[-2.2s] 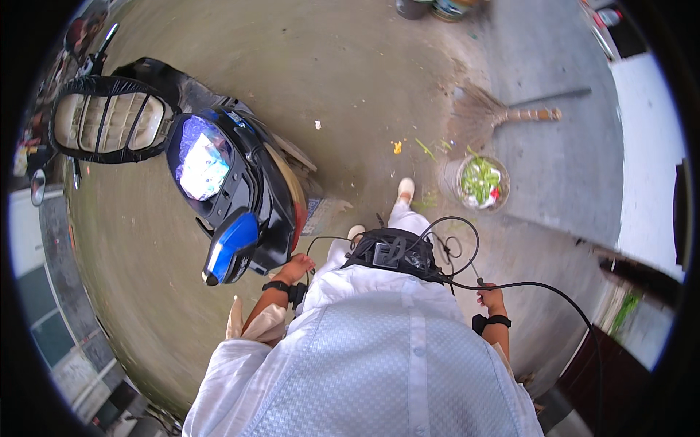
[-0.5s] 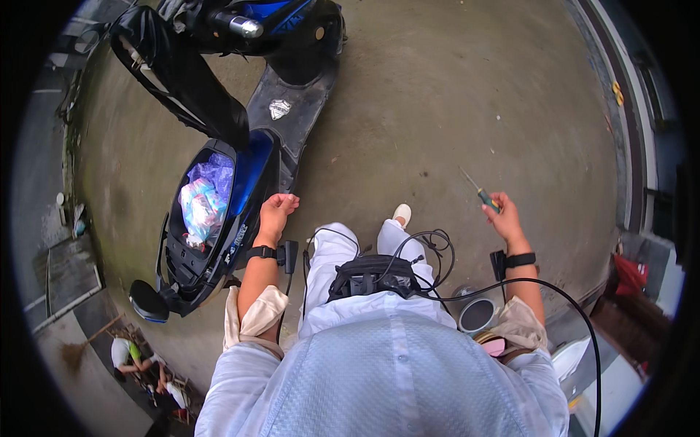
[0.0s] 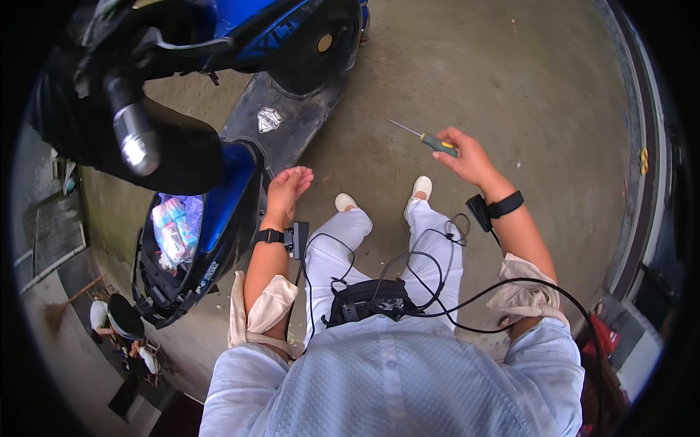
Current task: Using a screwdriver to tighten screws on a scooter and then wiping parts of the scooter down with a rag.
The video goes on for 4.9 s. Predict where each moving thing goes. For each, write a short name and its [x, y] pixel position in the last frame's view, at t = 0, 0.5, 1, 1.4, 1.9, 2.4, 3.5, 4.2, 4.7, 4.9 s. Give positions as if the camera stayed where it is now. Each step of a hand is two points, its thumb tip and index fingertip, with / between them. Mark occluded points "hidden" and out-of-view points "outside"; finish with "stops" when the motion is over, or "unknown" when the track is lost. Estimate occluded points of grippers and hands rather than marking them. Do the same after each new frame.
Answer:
green and yellow screwdriver: [427, 139] [365, 99] [355, 99] [355, 104] [352, 104] [350, 103] [347, 103] [342, 105] [331, 106] [329, 107]
left hand: [298, 167]/[304, 168] [320, 136]/[324, 134] [326, 123]/[320, 119] [323, 118]/[319, 117] [317, 118]/[315, 116] [317, 119]/[315, 118] [316, 120]/[316, 121] [322, 119]/[323, 118] stops
right hand: [439, 156]/[443, 139] [376, 108]/[377, 97] [364, 105]/[363, 95] [365, 109]/[365, 99] [362, 109]/[362, 100] [360, 108]/[359, 98] [356, 108]/[355, 98] [355, 100]/[346, 94] [341, 99]/[331, 96] [339, 100]/[329, 97]

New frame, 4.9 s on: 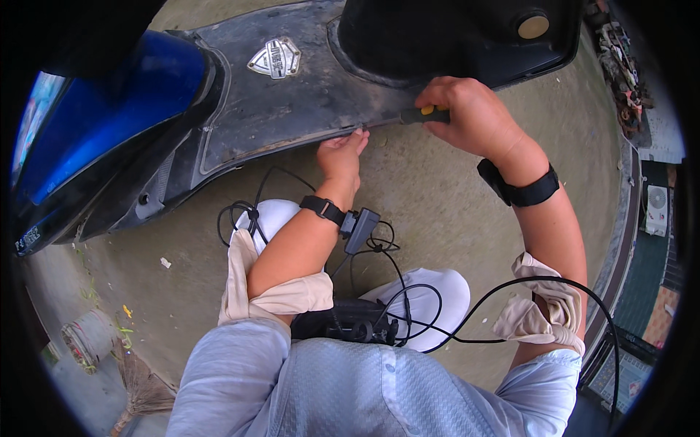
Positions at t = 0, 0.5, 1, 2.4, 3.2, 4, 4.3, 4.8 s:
green and yellow screwdriver: [407, 115] [403, 113] [381, 103] [394, 105] [398, 112] [395, 112] [397, 105] [404, 105]
right hand: [434, 120]/[425, 100] [431, 115]/[419, 98] [391, 99]/[389, 89] [405, 91]/[407, 63] [408, 94]/[420, 77] [398, 102]/[402, 79] [408, 85]/[425, 75] [432, 103]/[440, 81]

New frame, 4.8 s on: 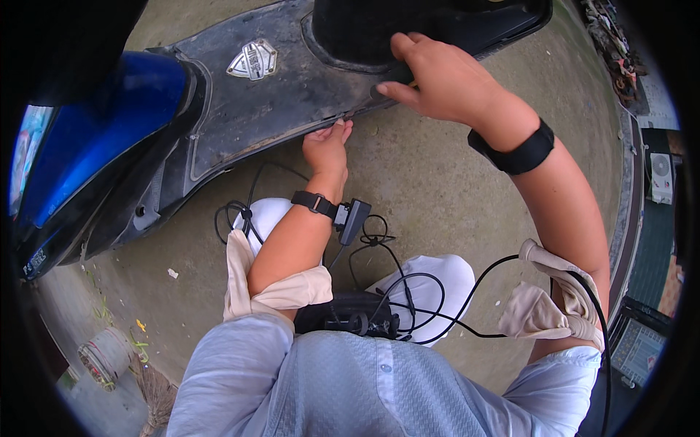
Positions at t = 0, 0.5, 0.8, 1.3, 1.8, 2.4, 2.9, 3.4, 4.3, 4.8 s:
green and yellow screwdriver: [380, 87] [372, 97] [369, 93] [371, 94] [368, 97] [371, 95] [372, 96] [382, 83] [430, 159] [425, 165]
left hand: [342, 115]/[341, 113] [343, 116]/[340, 111] [344, 115]/[342, 111] [345, 116]/[344, 113] [341, 114]/[341, 115] [340, 113]/[343, 117] [330, 114]/[336, 121] [334, 112]/[335, 115] [327, 106]/[326, 111] [318, 102]/[318, 106]
right hand: [407, 82]/[413, 58] [379, 78]/[398, 64] [389, 85]/[371, 56] [374, 73]/[400, 59] [402, 89]/[376, 74] [389, 82]/[400, 70] [370, 74]/[395, 69] [399, 78]/[396, 55] [448, 158]/[451, 152] [432, 163]/[441, 157]

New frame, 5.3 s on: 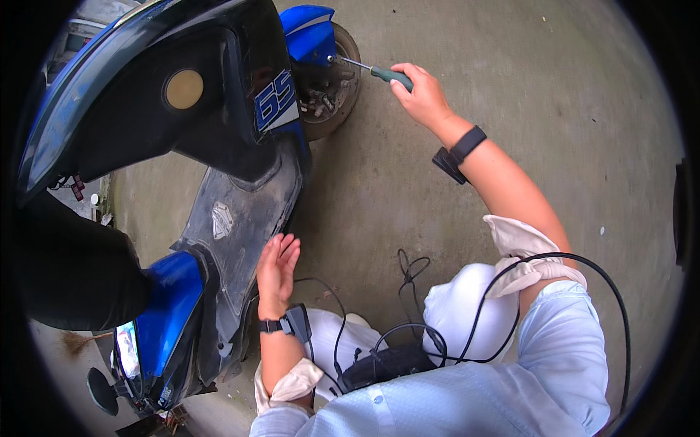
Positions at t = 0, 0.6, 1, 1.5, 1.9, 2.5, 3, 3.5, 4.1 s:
green and yellow screwdriver: [375, 71] [369, 63] [369, 59] [369, 65] [355, 58] [356, 58] [354, 52] [350, 50] [347, 54]
right hand: [395, 81]/[396, 68] [390, 70]/[388, 56] [383, 68]/[382, 53] [377, 59]/[383, 73] [368, 68]/[376, 60] [372, 66]/[379, 60] [373, 60]/[377, 53] [359, 53]/[367, 43] [360, 65]/[362, 51]

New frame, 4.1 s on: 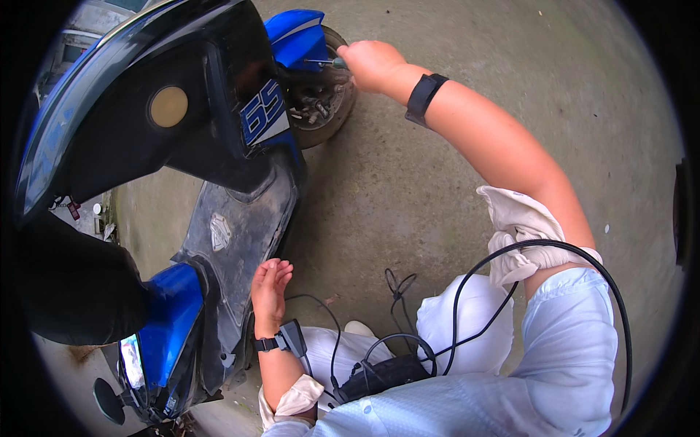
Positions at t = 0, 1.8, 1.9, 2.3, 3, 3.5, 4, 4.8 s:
green and yellow screwdriver: [337, 62] [403, 185] [403, 187] [423, 181] [450, 195] [445, 191] [420, 198] [379, 247]
left hand: [272, 259]/[278, 257] [278, 258]/[287, 256] [278, 258]/[287, 256] [292, 243]/[296, 238] [313, 226]/[308, 241] [324, 225]/[323, 219] [283, 230]/[292, 235] [316, 331]/[312, 330]
right hand: [351, 72]/[353, 58] [412, 190]/[413, 179] [414, 193]/[415, 181] [433, 185]/[435, 178] [459, 199]/[458, 194] [457, 198]/[454, 191] [432, 201]/[427, 192] [391, 249]/[385, 234]

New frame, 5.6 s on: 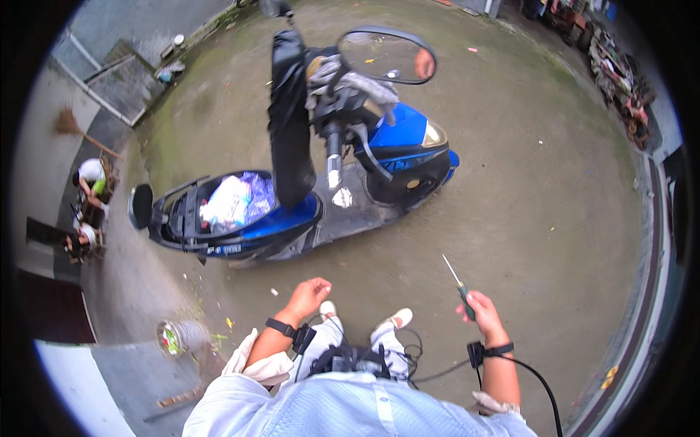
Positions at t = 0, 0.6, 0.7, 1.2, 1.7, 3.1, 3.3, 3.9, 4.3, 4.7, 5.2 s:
green and yellow screwdriver: [462, 288] [209, 329] [187, 342] [171, 326] [191, 244] outside outside outside outside outside hidden
left hand: [330, 290]/[330, 287] [217, 350]/[222, 337] [198, 357]/[201, 339] [175, 327]/[180, 324] [206, 246]/[208, 243] outside outside outside outside outside outside
right hand: [472, 301]/[468, 299] [218, 336]/[219, 326] [196, 351]/[194, 340] [202, 332]/[198, 314] [342, 145]/[352, 129] [163, 309]/[166, 308] [153, 311]/[156, 310] [148, 342]/[150, 340] [148, 370]/[149, 367] [151, 366]/[152, 362] [156, 318]/[159, 315]

